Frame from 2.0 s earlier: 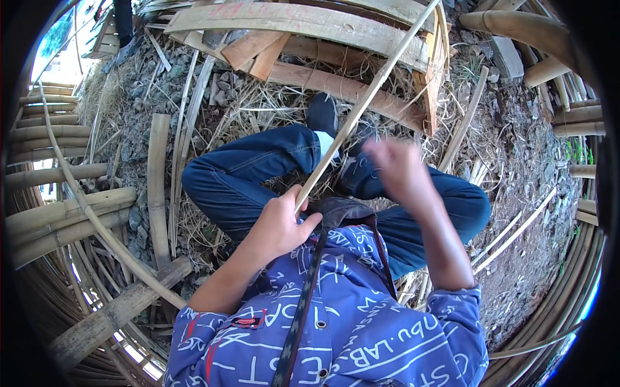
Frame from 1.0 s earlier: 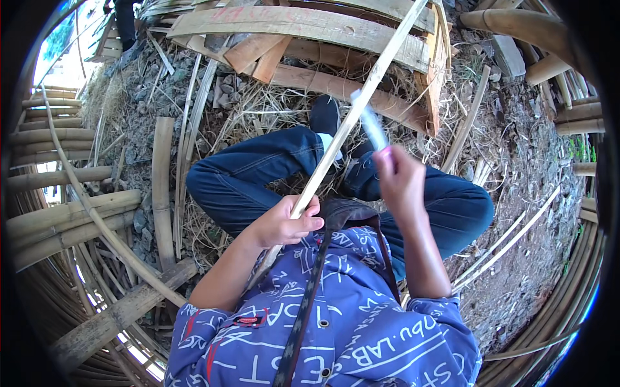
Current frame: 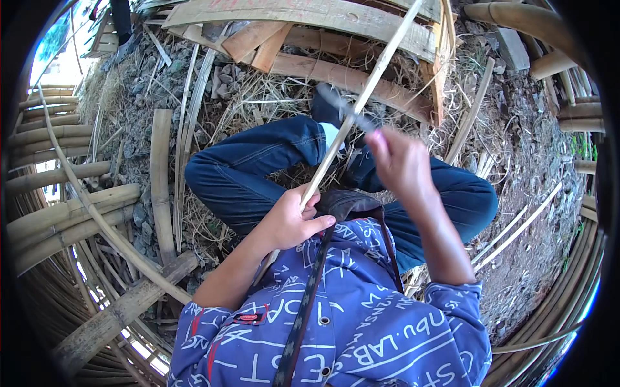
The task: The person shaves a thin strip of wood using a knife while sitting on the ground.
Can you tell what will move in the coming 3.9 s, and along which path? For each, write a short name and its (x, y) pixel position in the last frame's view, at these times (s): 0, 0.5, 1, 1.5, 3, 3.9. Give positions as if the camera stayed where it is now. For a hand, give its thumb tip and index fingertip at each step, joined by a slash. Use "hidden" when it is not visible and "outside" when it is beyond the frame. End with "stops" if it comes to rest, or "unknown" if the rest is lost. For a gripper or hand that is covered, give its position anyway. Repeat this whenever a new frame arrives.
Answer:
long thin bamboo strip: (348, 123) (347, 125) (342, 126) (341, 131) (344, 131) (343, 143)
knife with pink handle: (358, 120) (368, 113) (370, 155) (348, 160) (351, 139) (350, 138)
left hand: (333, 219)/(311, 203) (322, 225)/(303, 210) (324, 199)/(306, 205) (327, 215)/(301, 209) (324, 187)/(314, 197) (327, 192)/(310, 196)
right hand: (365, 133)/(382, 143) (372, 122)/(386, 137) (372, 163)/(376, 183) (356, 158)/(361, 175) (355, 152)/(374, 158) (354, 153)/(381, 158)

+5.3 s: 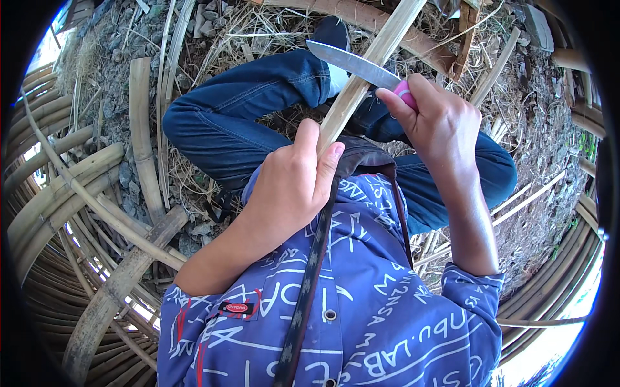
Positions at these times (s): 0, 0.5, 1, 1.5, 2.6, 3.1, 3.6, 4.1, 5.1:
long thin bamboo strip: (356, 87) (358, 79) (362, 80) (366, 91) (368, 79) (362, 70) (350, 61) (355, 58) (353, 51)
knife with pink handle: (376, 74) (387, 61) (390, 48) (374, 73) (433, 25) (423, 14) (437, 27) (410, 18) (460, 2)
left hand: (338, 142)/(318, 145) (333, 143)/(312, 150) (335, 148)/(314, 151) (341, 152)/(320, 154) (335, 149)/(316, 154) (326, 143)/(309, 149) (303, 135)/(293, 144) (317, 142)/(306, 142) (302, 138)/(295, 139)
right hand: (378, 93)/(414, 99) (394, 83)/(422, 101) (393, 73)/(416, 93) (376, 92)/(408, 103) (428, 33)/(450, 55) (435, 27)/(457, 47) (442, 40)/(441, 74) (411, 32)/(432, 52) (430, 14)/(431, 14)

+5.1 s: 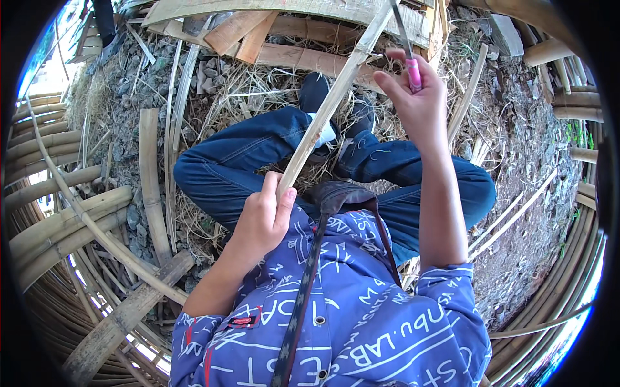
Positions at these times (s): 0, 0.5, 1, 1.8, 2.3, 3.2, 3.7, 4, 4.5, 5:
long thin bamboo strip: (326, 109) (344, 115) (319, 111) (327, 109) (321, 117) (325, 127) (321, 135) (319, 135) (321, 136) (323, 126)
knife with pink handle: (407, 48) (413, 33) (476, 20) (393, 81) (356, 68) (361, 64) (367, 73) (369, 76) (358, 107) (334, 117)
left hand: (291, 185)/(286, 186) (296, 190)/(290, 189) (286, 189)/(279, 196) (299, 186)/(288, 194) (312, 208)/(290, 197) (310, 215)/(299, 185) (277, 196)/(303, 184) (283, 193)/(303, 191) (286, 187)/(298, 201) (286, 188)/(294, 214)
right hand: (382, 67)/(386, 66) (389, 56)/(385, 68) (450, 28)/(445, 38) (400, 93)/(397, 113) (361, 79)/(382, 87) (368, 78)/(383, 92) (369, 86)/(387, 105) (371, 89)/(387, 110) (361, 120)/(373, 136) (344, 129)/(359, 141)

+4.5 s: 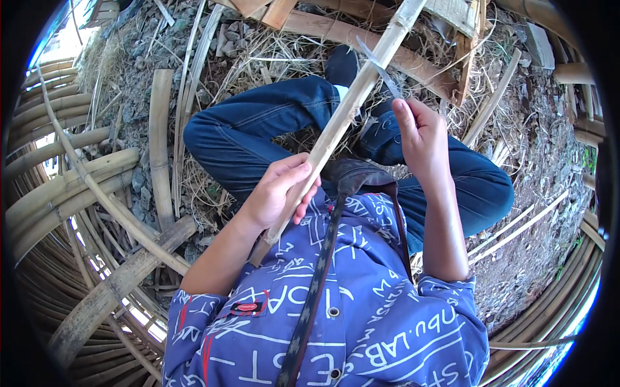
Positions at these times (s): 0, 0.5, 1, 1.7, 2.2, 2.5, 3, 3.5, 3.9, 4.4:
knife with pink handle: (390, 83) (364, 90) (356, 97) (354, 100) (364, 99) (361, 102) (361, 83) (405, 52) (411, 43) (455, 39)
left hand: (304, 158)/(315, 175) (304, 159)/(309, 189) (301, 159)/(301, 192) (302, 157)/(300, 192) (309, 161)/(307, 194) (307, 163)/(307, 196) (307, 164)/(307, 196) (303, 164)/(303, 196) (303, 164)/(304, 197) (305, 159)/(305, 191)
right hand: (393, 97)/(402, 117) (374, 104)/(387, 119) (364, 110)/(383, 120) (363, 113)/(385, 121) (374, 113)/(396, 127) (366, 118)/(389, 128) (372, 100)/(399, 108) (398, 56)/(412, 65) (406, 47)/(420, 61) (421, 43)/(426, 41)

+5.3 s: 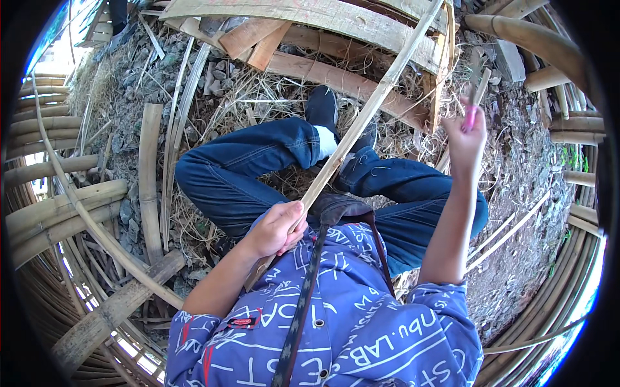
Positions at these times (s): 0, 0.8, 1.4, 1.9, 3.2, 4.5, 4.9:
long thin bamboo strip: (360, 123) (364, 116) (364, 112) (362, 110) (356, 121) (381, 124) (384, 128)
knife with pink handle: (474, 104) (404, 99) (384, 128) (390, 101) (389, 110) hidden hidden
left hand: (300, 200)/(294, 225) (302, 197)/(300, 219) (301, 195)/(297, 218) (296, 194)/(293, 217) (303, 199)/(299, 217) (320, 200)/(315, 231) (319, 202)/(314, 234)
right hand: (451, 108)/(459, 104) (412, 114)/(411, 124) (395, 129)/(386, 148) (404, 117)/(395, 142) (391, 121)/(389, 132) (413, 116)/(415, 126) (406, 136)/(416, 150)

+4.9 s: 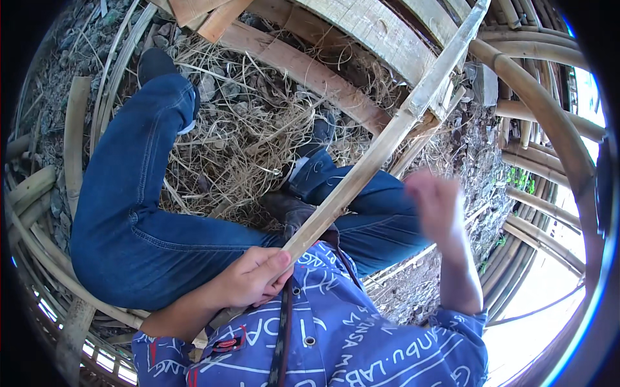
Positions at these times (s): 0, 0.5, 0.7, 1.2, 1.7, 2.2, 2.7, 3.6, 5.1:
long thin bamboo strip: (368, 164) (361, 168) (359, 172) (354, 180) (351, 187) (348, 188) (350, 184) (354, 177) (361, 186)
knife with pink handle: hidden (357, 210) (340, 215) (321, 238) (315, 247) (333, 221) (329, 234) (324, 220) (325, 226)
left hand: (285, 247)/(278, 279) (270, 244)/(258, 284) (271, 243)/(258, 283) (272, 247)/(259, 284) (273, 258)/(265, 283) (273, 258)/(265, 283) unknown
right hand: (397, 188)/(399, 197) (373, 203)/(380, 210) (365, 204)/(376, 213) (354, 227)/(357, 237) (353, 230)/(355, 245) (350, 231)/(355, 243) (365, 217)/(366, 237) (323, 242)/(346, 244) (325, 249)/(358, 252)

